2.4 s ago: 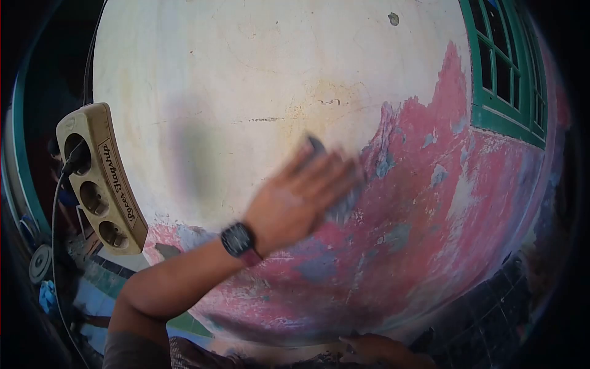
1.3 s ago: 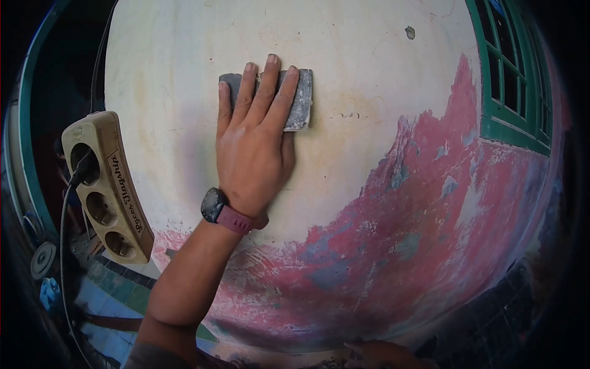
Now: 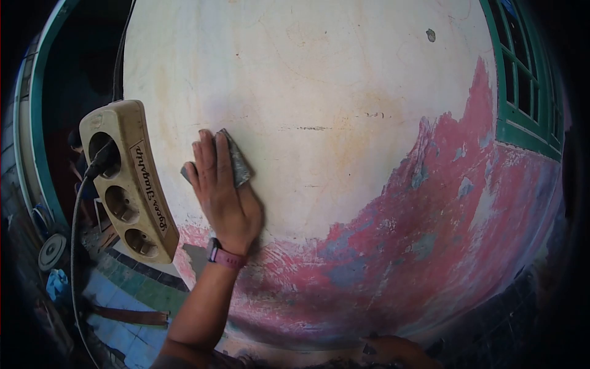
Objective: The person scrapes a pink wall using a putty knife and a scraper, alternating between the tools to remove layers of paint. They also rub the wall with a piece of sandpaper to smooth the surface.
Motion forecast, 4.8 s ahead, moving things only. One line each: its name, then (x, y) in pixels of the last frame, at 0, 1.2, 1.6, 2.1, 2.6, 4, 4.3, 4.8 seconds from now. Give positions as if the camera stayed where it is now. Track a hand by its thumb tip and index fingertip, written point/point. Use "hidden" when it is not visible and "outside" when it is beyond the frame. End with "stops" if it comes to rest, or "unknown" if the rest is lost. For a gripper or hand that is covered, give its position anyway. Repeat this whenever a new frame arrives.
grey sandpaper piece: (219, 162) (329, 220) (272, 198) (302, 212) (325, 205) (395, 179) (335, 87) (332, 107)
metal scraper blade: (369, 348) (376, 349) (383, 348) (379, 344) (384, 345) stops
left hand: (241, 180)/(225, 133) (335, 234)/(342, 194) (297, 221)/(297, 180) (322, 238)/(330, 201) (328, 230)/(347, 195) (387, 205)/(419, 185) (366, 133)/(387, 90) (365, 156)/(391, 114)
right hand: (359, 361)/(363, 338) (368, 361)/(370, 339) (372, 360)/(377, 336) (373, 359)/(373, 335) (371, 359)/(376, 338) (379, 355)/(375, 333) (378, 356)/(376, 333) (373, 359)/(376, 336)

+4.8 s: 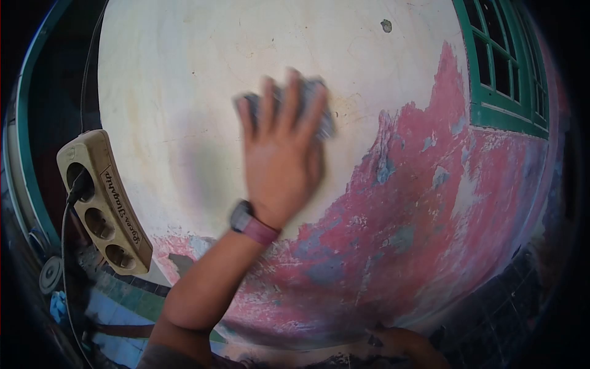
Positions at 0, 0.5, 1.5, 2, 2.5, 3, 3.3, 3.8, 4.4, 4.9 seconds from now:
grey sandpaper piece: (284, 113) (297, 141) (295, 140) (347, 207) (353, 243) (348, 252) (232, 129) (229, 158) (188, 275) (279, 267)
metal scraper blade: (375, 339) (376, 338) (373, 337) (380, 337) (374, 338) (375, 336) (380, 338) (373, 338) (370, 336) (355, 336)
left hand: (322, 157)/(344, 112) (325, 184)/(348, 144) (315, 180)/(333, 141) (336, 228)/(364, 203) (344, 248)/(372, 231) (337, 264)/(365, 249) (263, 168)/(273, 123) (262, 195)/(265, 155) (183, 295)/(176, 272) (286, 283)/(291, 262)
right hand: (365, 353)/(367, 330) (366, 351)/(370, 328) (364, 350)/(365, 327) (369, 351)/(373, 327) (366, 351)/(368, 328) (366, 349)/(368, 326) (369, 353)/(373, 329) (363, 353)/(368, 329) (360, 351)/(364, 327) (347, 351)/(351, 327)

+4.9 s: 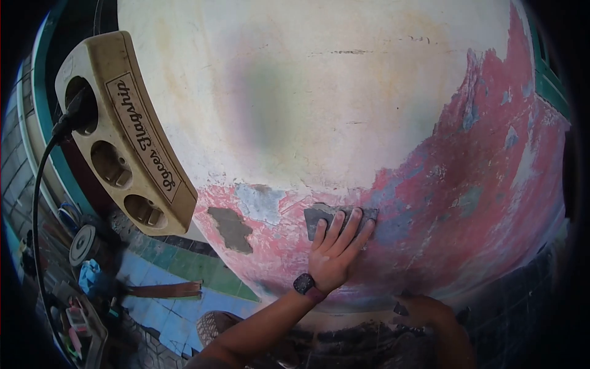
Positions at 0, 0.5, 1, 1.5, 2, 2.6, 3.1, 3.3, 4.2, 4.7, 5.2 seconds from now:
grey sandpaper piece: (339, 222) (325, 258) (316, 295) (276, 306) (282, 306) (288, 300) stops
metal scraper blade: (401, 307) (414, 302) (444, 252) (481, 126) (476, 132) (468, 151) (477, 157) (474, 162) (458, 164) (451, 165) (453, 166)
left hand: (345, 242)/(354, 217) (319, 278)/(340, 259) (305, 303)/(322, 290) (278, 302)/(288, 300) (283, 302)/(290, 301) (294, 299)/(302, 296) stops
right hand: (392, 324)/(397, 296) (405, 320)/(411, 290) (429, 270)/(448, 226) (485, 153)/(490, 115) (469, 134)/(475, 135) (451, 148)/(467, 149) (460, 171)/(472, 149) (464, 163)/(461, 155) (441, 158)/(456, 158) stops

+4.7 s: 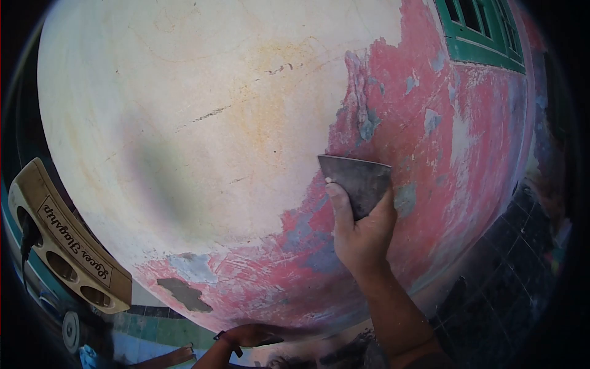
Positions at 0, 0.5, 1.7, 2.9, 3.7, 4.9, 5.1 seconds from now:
grey sandpaper piece: (269, 339) (267, 341) (266, 340) (264, 341) (256, 340) (260, 341) (262, 341)
metal scraper blade: (357, 183) (360, 182) (354, 190) (362, 176) (376, 162) (369, 162) (359, 171)
left hand: (272, 338)/(279, 333) (269, 338)/(277, 334) (269, 337)/(276, 331) (266, 337)/(273, 333) (259, 338)/(266, 333) stops
right hand: (338, 186)/(355, 175) (341, 185)/(359, 173) (335, 193)/(352, 181) (343, 178)/(363, 166) (351, 162)/(375, 153) (349, 161)/(376, 156) (341, 169)/(367, 162)

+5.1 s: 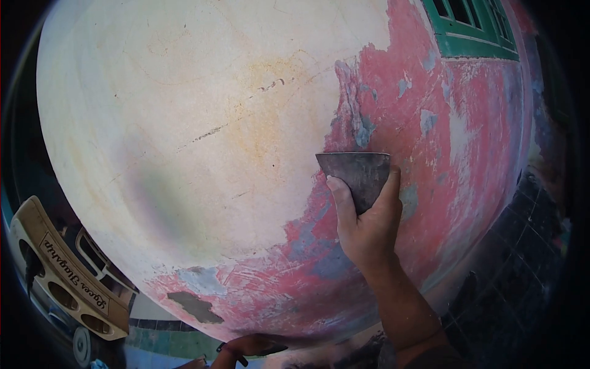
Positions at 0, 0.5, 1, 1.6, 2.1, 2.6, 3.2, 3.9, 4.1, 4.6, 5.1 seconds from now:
metal scraper blade: (357, 178) (365, 169) (357, 181) (356, 186) (355, 186) (349, 197) (348, 198) (346, 204) (354, 197) (337, 216) (352, 204)
right hand: (338, 177)/(364, 169) (343, 173)/(368, 168) (338, 180)/(366, 174) (336, 190)/(361, 181) (335, 188)/(362, 180) (331, 199)/(356, 190) (326, 202)/(353, 193) (327, 207)/(352, 197) (330, 203)/(356, 197) (322, 215)/(348, 204) (330, 209)/(357, 198)

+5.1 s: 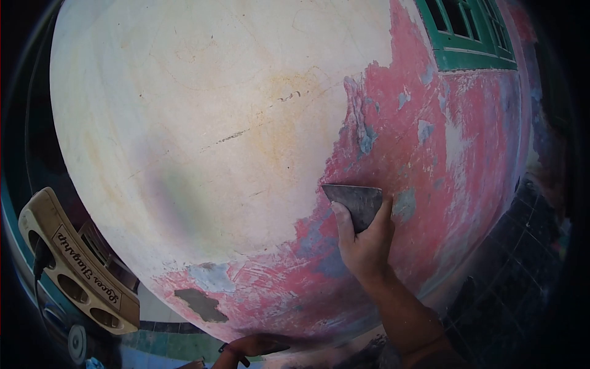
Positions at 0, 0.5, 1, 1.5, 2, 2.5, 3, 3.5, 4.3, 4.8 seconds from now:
metal scraper blade: (356, 204) (349, 211) (345, 215) (344, 214) (352, 203) (352, 204) (351, 204) (354, 207) (345, 215) (353, 210)
right hand: (336, 209)/(360, 199) (330, 215)/(353, 205) (331, 216)/(353, 207) (326, 217)/(349, 207) (333, 207)/(354, 188) (332, 202)/(355, 191) (333, 197)/(360, 185) (334, 203)/(353, 197) (326, 213)/(342, 204) (331, 208)/(351, 206)

